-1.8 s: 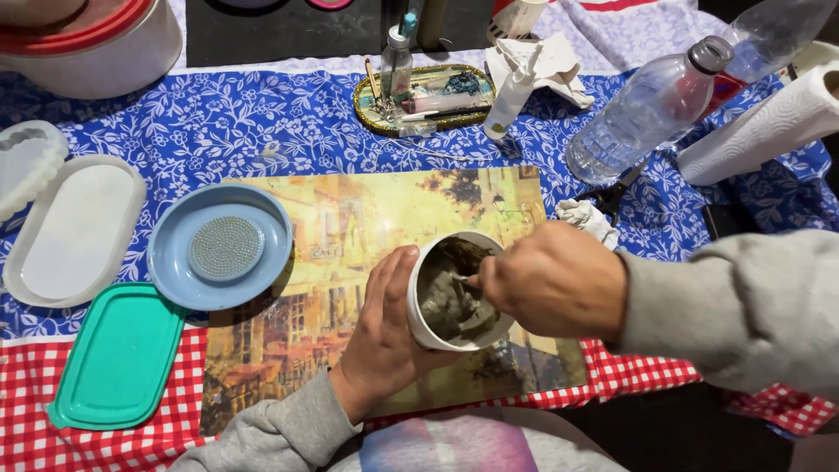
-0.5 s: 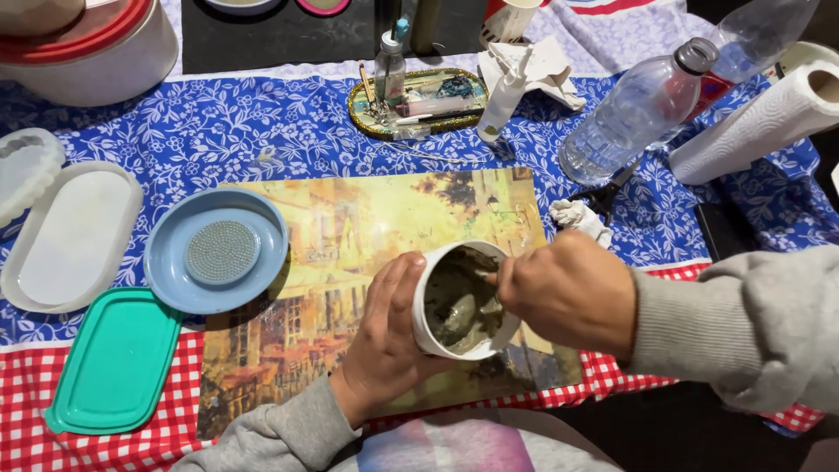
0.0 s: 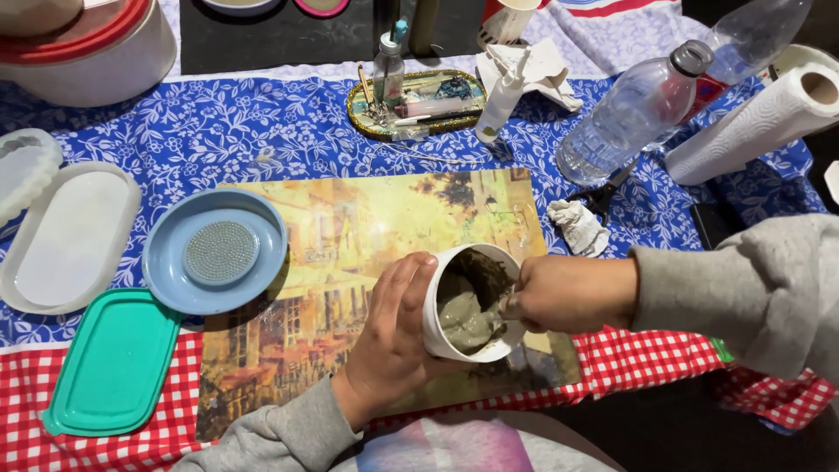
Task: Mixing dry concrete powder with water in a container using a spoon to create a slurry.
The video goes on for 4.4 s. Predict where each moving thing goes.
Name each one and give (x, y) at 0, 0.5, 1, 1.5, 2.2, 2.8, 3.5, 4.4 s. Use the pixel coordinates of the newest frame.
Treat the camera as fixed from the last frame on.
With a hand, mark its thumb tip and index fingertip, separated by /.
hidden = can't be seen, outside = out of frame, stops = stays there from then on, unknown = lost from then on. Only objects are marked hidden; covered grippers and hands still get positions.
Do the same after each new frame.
white plastic mixing container: (472, 303) (466, 296) (467, 297) (471, 300) (459, 291) (465, 300) stops
metal spoon: (501, 308) (507, 286) (485, 285) (499, 310) (488, 277) (494, 309) (505, 288) (487, 304)
left hand: (473, 359)/(429, 262) (469, 361)/(418, 257) (473, 361)/(421, 257) (473, 365)/(425, 259) (465, 359)/(411, 251) (473, 360)/(422, 261) (466, 363)/(416, 255) (468, 365)/(415, 258)
right hand: (508, 310)/(541, 329) (533, 285)/(561, 301) (518, 295)/(520, 297) (506, 307)/(544, 326) (520, 284)/(530, 280) (510, 316)/(531, 310) (519, 285)/(558, 305) (515, 308)/(523, 305)

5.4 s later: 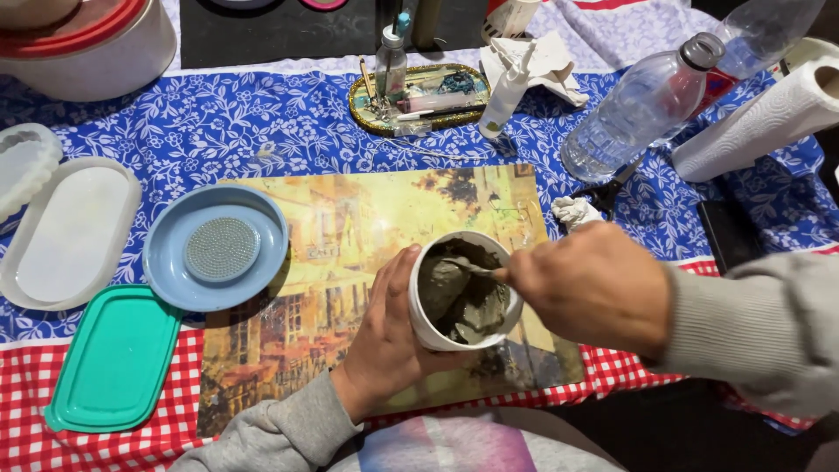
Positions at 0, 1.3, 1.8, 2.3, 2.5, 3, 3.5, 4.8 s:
white plastic mixing container: (463, 291) (462, 311) (461, 300) (458, 295) (458, 293) (465, 302) (477, 307) (466, 293)
metal spoon: (485, 271) (469, 303) (508, 270) (499, 303) (489, 267) (481, 269) (507, 314) (505, 264)
left hand: (474, 359)/(418, 254) (473, 367)/(435, 274) (458, 359)/(410, 261) (454, 356)/(411, 255) (452, 357)/(411, 254) (464, 363)/(425, 259) (474, 351)/(439, 268) (467, 347)/(432, 262)
right hand: (512, 287)/(549, 286) (494, 295)/(511, 288) (526, 289)/(564, 281) (522, 318)/(542, 306) (509, 279)/(552, 286) (501, 284)/(535, 265) (530, 320)/(537, 326) (517, 278)/(572, 273)

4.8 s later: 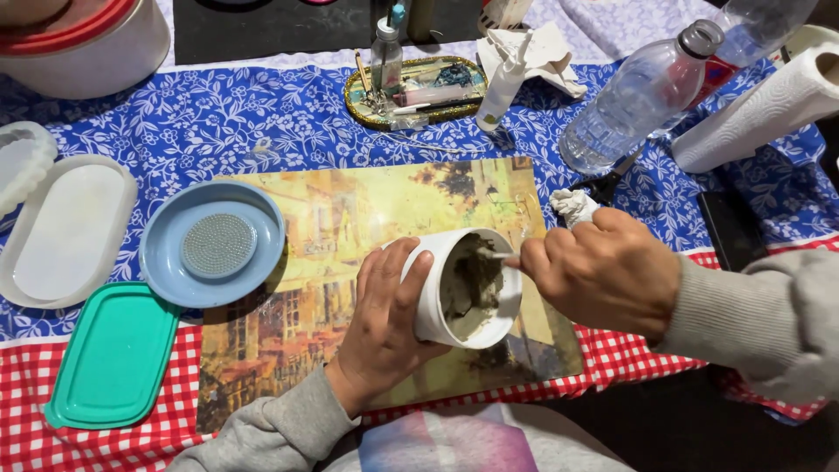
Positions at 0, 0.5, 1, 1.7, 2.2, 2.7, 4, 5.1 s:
metal spoon: (501, 258) (500, 306) (500, 314) (495, 275) (500, 297) (504, 305) (491, 296) (499, 267)
right hand: (513, 272)/(568, 267) (509, 306)/(528, 308) (510, 317)/(555, 342) (537, 284)/(560, 288) (506, 298)/(515, 304) (510, 300)/(565, 326) (509, 312)/(532, 309) (521, 283)/(554, 288)

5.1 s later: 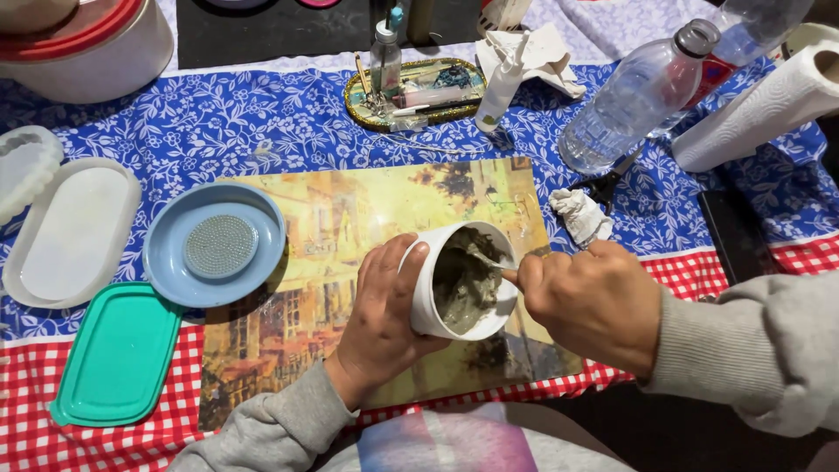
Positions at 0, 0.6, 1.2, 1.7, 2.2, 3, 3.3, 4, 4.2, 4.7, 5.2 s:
white plastic mixing container: (459, 281) (465, 288) (468, 295) (464, 284) (466, 293) (454, 284) (446, 295) (428, 279) (428, 280) (433, 277) (436, 274)
metal spoon: (497, 266) (492, 287) (498, 301) (508, 285) (493, 275) (504, 302) (488, 297) (472, 258) (467, 273) (468, 299) (487, 253)
left hand: (462, 335)/(423, 248) (466, 344)/(429, 253) (468, 352)/(441, 260) (463, 339)/(423, 247) (472, 345)/(438, 260) (453, 367)/(397, 259) (412, 374)/(414, 238) (421, 333)/(407, 248) (424, 324)/(418, 246) (425, 327)/(401, 241) (422, 331)/(403, 239)
right hand: (518, 281)/(551, 286) (520, 305)/(559, 290) (508, 298)/(536, 306) (519, 284)/(583, 311) (533, 273)/(546, 268) (521, 297)/(565, 327) (505, 303)/(544, 312) (491, 270)/(531, 280) (495, 282)/(514, 287) (476, 296)/(522, 317) (509, 266)/(559, 273)

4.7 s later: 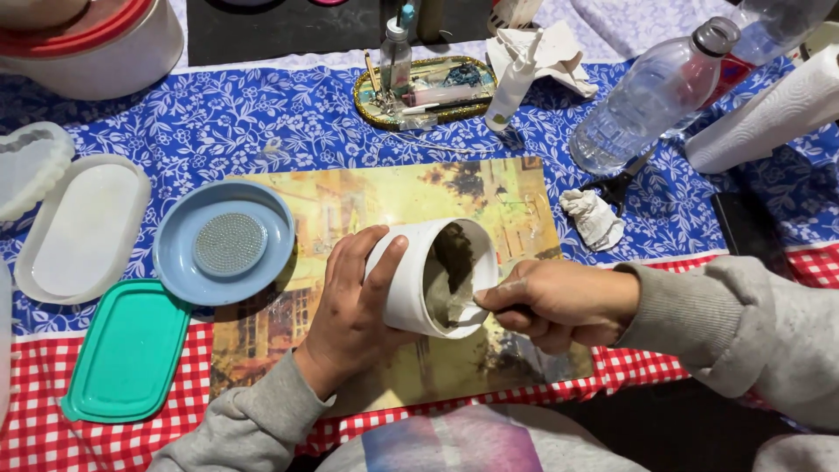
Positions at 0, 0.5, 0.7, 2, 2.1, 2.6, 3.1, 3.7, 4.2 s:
white plastic mixing container: (437, 278) (440, 275) (440, 278) (450, 289) stops
metal spoon: (472, 300) (492, 254) (500, 284) (486, 301) (483, 303) (494, 307) (502, 287) (505, 283) (493, 327)
left hand: (429, 328)/(404, 242) (426, 332)/(407, 240) (431, 329)/(411, 241) (438, 342)/(427, 253) (439, 344)/(428, 256) (436, 343)/(415, 254) (433, 344)/(397, 248) (437, 346)/(404, 253) (440, 346)/(405, 252)
right hand: (481, 298)/(527, 320) (514, 268)/(565, 276) (523, 293)/(560, 301) (492, 301)/(523, 315) (493, 304)/(523, 319) (505, 306)/(553, 332) (532, 307)/(569, 308) (537, 304)/(585, 308) (527, 329)/(564, 329)

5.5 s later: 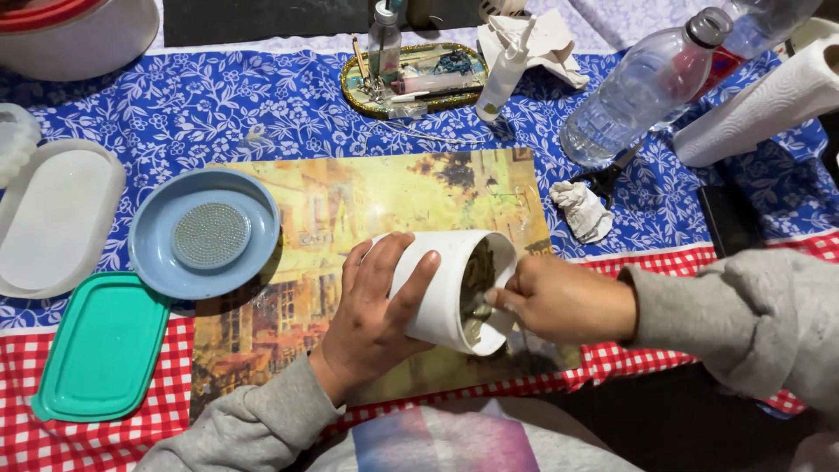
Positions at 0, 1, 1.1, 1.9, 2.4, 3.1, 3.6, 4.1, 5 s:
white plastic mixing container: (450, 290) (437, 278) (434, 279) (433, 307) (464, 309) (455, 315) (451, 308) (446, 304) (442, 294)
metal spoon: (485, 308) (508, 285) (509, 287) (509, 286) (498, 295) (481, 345) (509, 316) (487, 304) (455, 284)
left hand: (453, 339)/(436, 257) (425, 337)/(391, 237) (423, 340)/(387, 238) (415, 352)/(403, 248) (437, 365)/(458, 259) (469, 368)/(436, 284) (457, 362)/(414, 273) (429, 354)/(421, 248) (418, 351)/(418, 235)
right hand: (490, 293)/(512, 314) (542, 289)/(571, 293) (542, 298)/(563, 291) (551, 287)/(573, 279) (532, 302)/(546, 311) (484, 347)/(517, 373) (541, 335)/(580, 351) (511, 306)/(509, 291) (537, 291)/(554, 305)

